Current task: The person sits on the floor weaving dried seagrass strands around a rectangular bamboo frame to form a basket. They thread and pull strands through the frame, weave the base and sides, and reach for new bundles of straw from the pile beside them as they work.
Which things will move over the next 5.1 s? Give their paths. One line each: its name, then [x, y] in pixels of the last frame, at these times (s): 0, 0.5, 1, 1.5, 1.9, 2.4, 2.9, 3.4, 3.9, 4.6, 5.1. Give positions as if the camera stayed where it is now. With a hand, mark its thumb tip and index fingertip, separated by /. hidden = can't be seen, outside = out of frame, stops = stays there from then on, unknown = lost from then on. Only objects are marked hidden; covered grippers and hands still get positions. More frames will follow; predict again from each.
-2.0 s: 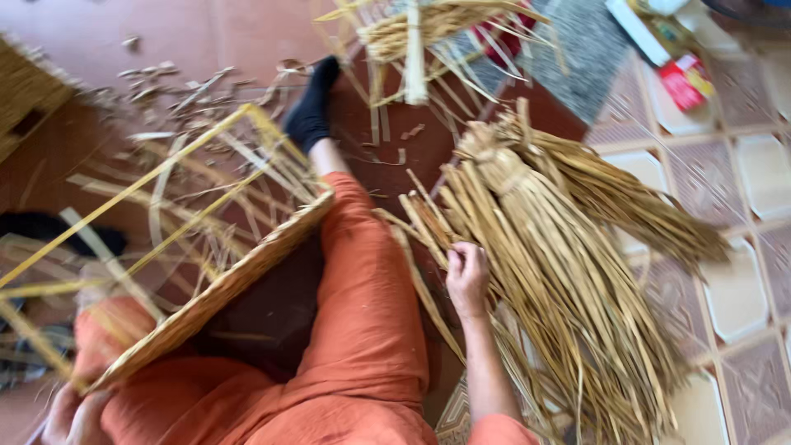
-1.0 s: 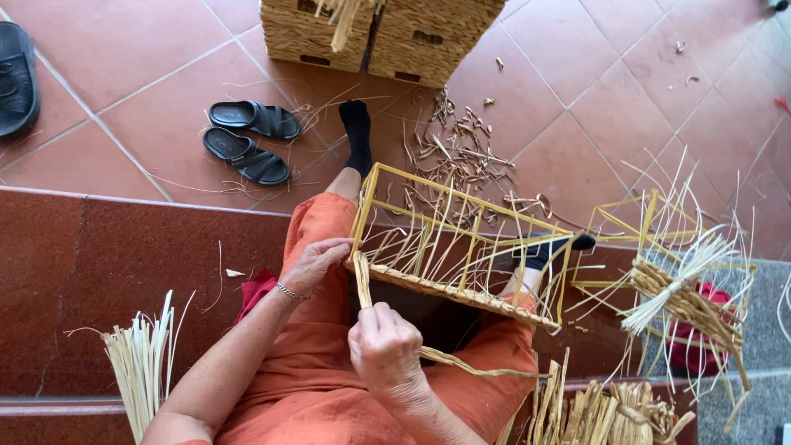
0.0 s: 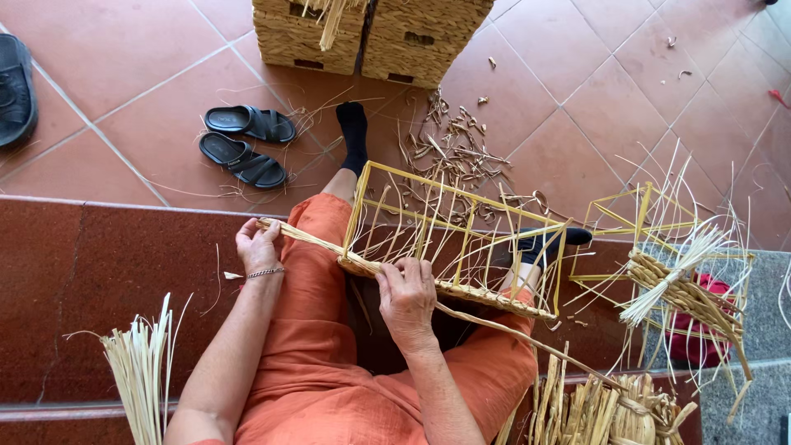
yellow rectangular basket frame with woven base: [452, 244] [453, 245] [455, 249] [460, 250] stops
dried seagrass strand: [439, 308] [424, 314] [419, 309] [415, 320] [432, 333] [416, 342] [433, 341] [444, 190] [460, 265] [461, 276] [470, 328]
left hand: [276, 197]/[253, 193] [345, 227]/[352, 231] [343, 261]/[345, 246] [364, 267]/[367, 254] [365, 280]/[366, 273] [373, 259]/[372, 246] [374, 264]/[379, 260] [377, 269]/[377, 260] [382, 276]/[387, 265] [376, 285]/[378, 282] [386, 264]/[381, 258]
right hand: [378, 275]/[383, 268] [368, 273]/[373, 270] [365, 269]/[376, 248] [367, 292]/[362, 278] [386, 272]/[397, 268] [384, 292]/[393, 295] [412, 336]/[414, 308] [406, 293]/[414, 279] [374, 298]/[371, 285] [412, 293]/[415, 288] [408, 296]/[419, 306]

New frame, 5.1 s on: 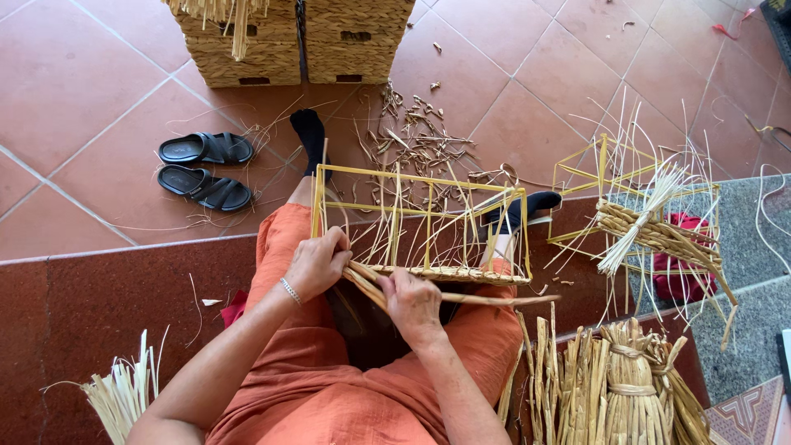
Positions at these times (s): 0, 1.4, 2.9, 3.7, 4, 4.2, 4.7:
dried seagrass strand: [445, 297] [408, 310] [416, 320] [440, 231] [361, 186] [382, 214] [474, 248]
left hand: [350, 250]/[343, 246] [351, 258]/[350, 247] [372, 253]/[365, 221] [371, 268]/[374, 262] [368, 257]/[366, 245] [371, 254]/[362, 238] [381, 270]/[387, 259]
right hand: [380, 278]/[394, 287] [372, 275]/[378, 241] [405, 297]/[420, 297] [386, 279]/[389, 261] [386, 264]/[393, 239] [387, 269]/[378, 259] [399, 261]/[406, 251]

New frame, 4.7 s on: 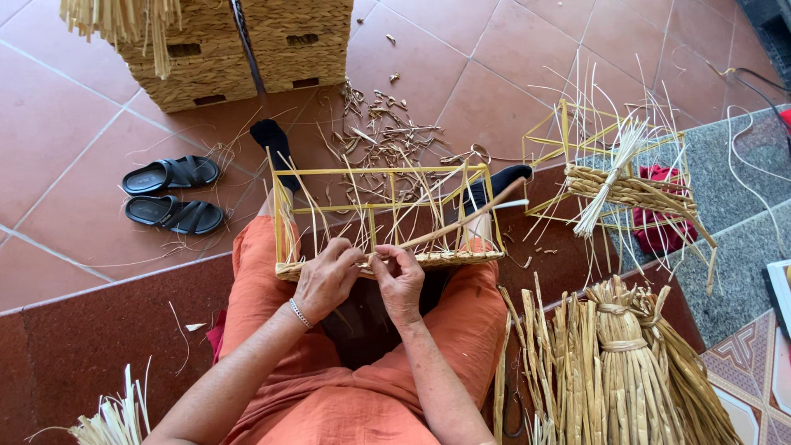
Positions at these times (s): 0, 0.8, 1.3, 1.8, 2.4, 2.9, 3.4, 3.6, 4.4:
dried seagrass strand: [439, 232] [438, 295] [449, 281] [444, 267] [445, 272] [447, 296] [448, 303] [443, 312] [450, 316]
left hand: [353, 268]/[357, 257] [356, 246]/[353, 237] [356, 250]/[348, 230] [352, 272]/[355, 261] [361, 257]/[358, 249] [365, 263]/[365, 255] [365, 261]/[357, 257] [368, 253]/[361, 251] [347, 258]/[349, 252]
right hand: [370, 256]/[375, 246] [393, 273]/[391, 261] [377, 295]/[384, 277] [367, 271]/[369, 239] [370, 268]/[378, 266] [387, 262]/[393, 254] [374, 260]/[387, 271] [371, 268]/[383, 279] [519, 308]/[531, 303]

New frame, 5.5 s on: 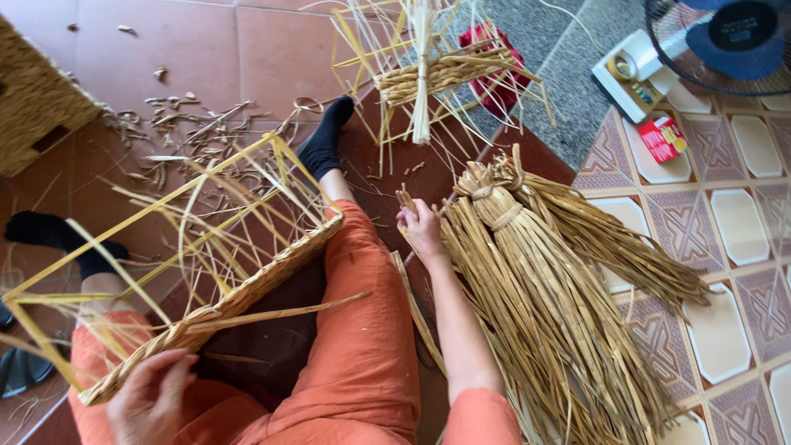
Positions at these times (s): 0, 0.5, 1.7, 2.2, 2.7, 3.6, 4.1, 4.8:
dried seagrass strand: [278, 314] [278, 314] [236, 289] [235, 281] [240, 278] [76, 262] [67, 226] [158, 269]
dried seagrass strand: [414, 222] [340, 303] [298, 287] [294, 280] [297, 299] [293, 258] [288, 236] [298, 282]
left hand: [185, 357]/[183, 344] [266, 327]/[260, 308] [190, 331]/[185, 328] [192, 293]/[182, 289] [201, 296]/[189, 280] [190, 292]/[169, 286] [190, 290]/[169, 281] [210, 304]/[202, 291]
right hand: [397, 197]/[394, 203] [272, 327]/[267, 312] [205, 303]/[211, 298] [202, 301]/[203, 297] [260, 310]/[249, 312] [219, 287]/[210, 265] [254, 214]/[256, 203] [210, 312]/[193, 309]

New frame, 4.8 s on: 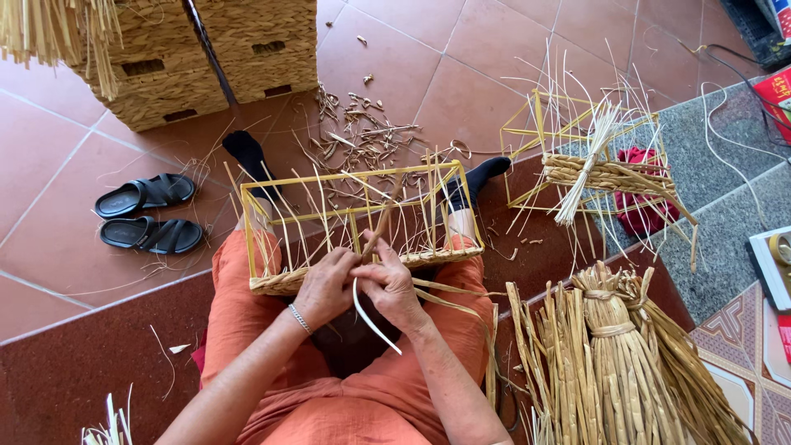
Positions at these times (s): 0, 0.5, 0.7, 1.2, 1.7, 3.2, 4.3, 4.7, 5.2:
yellow rectangular basket frame with woven base: [361, 227] [362, 227] [360, 228] [343, 232] [343, 232] [362, 223] stops
dried seagrass strand: [377, 232] [422, 239] [423, 257] [408, 285] [406, 289] [440, 246] [431, 278] [434, 280] [441, 274]
dried seagrass strand: [433, 294] [438, 297] [439, 311] [401, 320] [411, 326] [434, 312] [437, 310] [444, 319] [506, 326]
long dried seagrass strand: hidden hidden hidden [495, 374] [505, 389] [486, 281] [468, 326] [489, 345] [491, 343]
left hand: [356, 273]/[359, 260] [359, 271]/[353, 268] [358, 257]/[349, 255] [347, 261]/[341, 250] [343, 265]/[337, 254] [350, 278]/[351, 276] [355, 254]/[351, 230] [359, 261]/[366, 255] [368, 271]/[367, 259]
right hand: [358, 280]/[351, 271] [374, 251]/[385, 252] [382, 268]/[386, 268] [433, 338]/[444, 313] [493, 324]/[503, 326] [364, 258]/[370, 251] [394, 277]/[400, 274] [418, 292]/[406, 286] [404, 266]/[404, 260]

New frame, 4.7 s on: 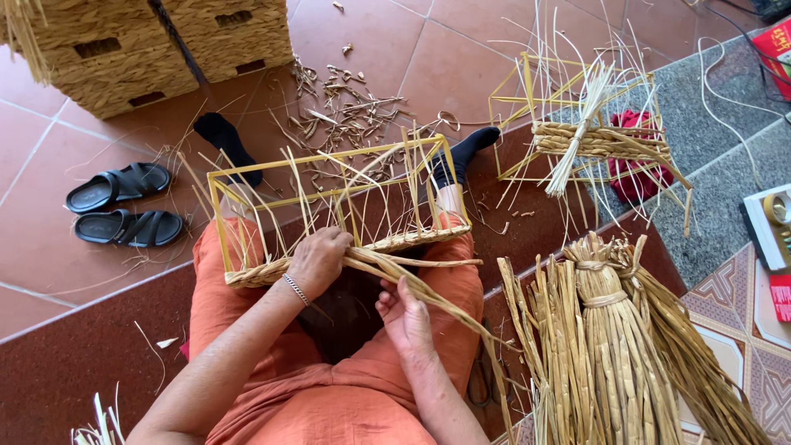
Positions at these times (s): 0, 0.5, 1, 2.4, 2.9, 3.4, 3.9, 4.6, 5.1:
dried seagrass strand: [420, 262] [427, 256] [423, 238] [406, 240] [406, 240] hidden hidden hidden hidden
dried seagrass strand: [433, 300] [495, 305] [395, 146] [331, 184] [390, 220] [435, 238] [446, 266] [479, 310] [459, 297]
long dried seagrass strand: [476, 328] [477, 327] [458, 312] [453, 317] [416, 313] stops
left hand: [342, 247]/[348, 240] [351, 256]/[350, 244] [343, 225]/[328, 206] [343, 256]/[355, 237] [308, 260]/[312, 240] [238, 239]/[232, 228] [212, 226]/[210, 214] [301, 265]/[302, 247] [323, 265]/[326, 252]
right hand: [405, 274]/[392, 269] [388, 249]/[388, 244] [363, 219]/[363, 212] [377, 257]/[379, 239] [428, 241]/[420, 244] [469, 270]/[453, 270] [470, 307]/[458, 292] [524, 309]/[509, 308] [513, 311]/[500, 298]

